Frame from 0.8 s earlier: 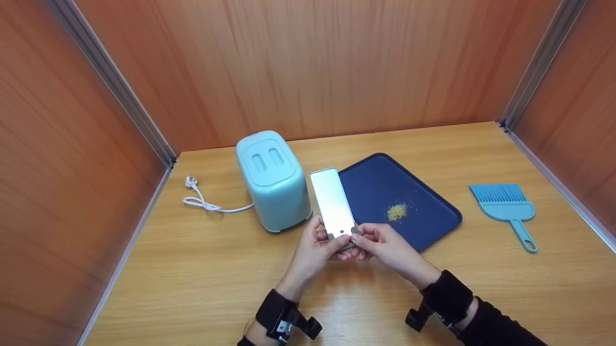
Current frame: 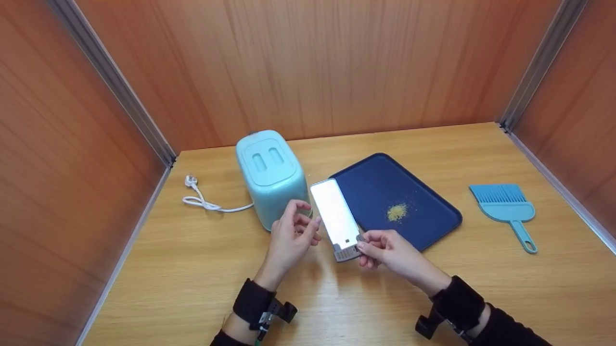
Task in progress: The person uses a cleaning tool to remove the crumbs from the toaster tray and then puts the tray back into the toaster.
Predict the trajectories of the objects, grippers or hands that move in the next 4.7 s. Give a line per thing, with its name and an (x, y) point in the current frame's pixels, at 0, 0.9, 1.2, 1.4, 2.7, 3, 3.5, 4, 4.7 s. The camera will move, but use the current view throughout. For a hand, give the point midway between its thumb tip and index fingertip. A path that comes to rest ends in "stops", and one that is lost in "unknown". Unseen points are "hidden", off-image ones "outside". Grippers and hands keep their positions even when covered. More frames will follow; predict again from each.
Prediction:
metal toaster crumb tray: (337, 218) (327, 249) (321, 255) (317, 256) (302, 245) (300, 242) (298, 237) (298, 235) (296, 232)
left hand: (312, 214) (275, 176) (278, 176) (281, 176) stops
right hand: (353, 251) (345, 273) (340, 280) (336, 282) (314, 265) (309, 259) (304, 246) (300, 242) (298, 234)

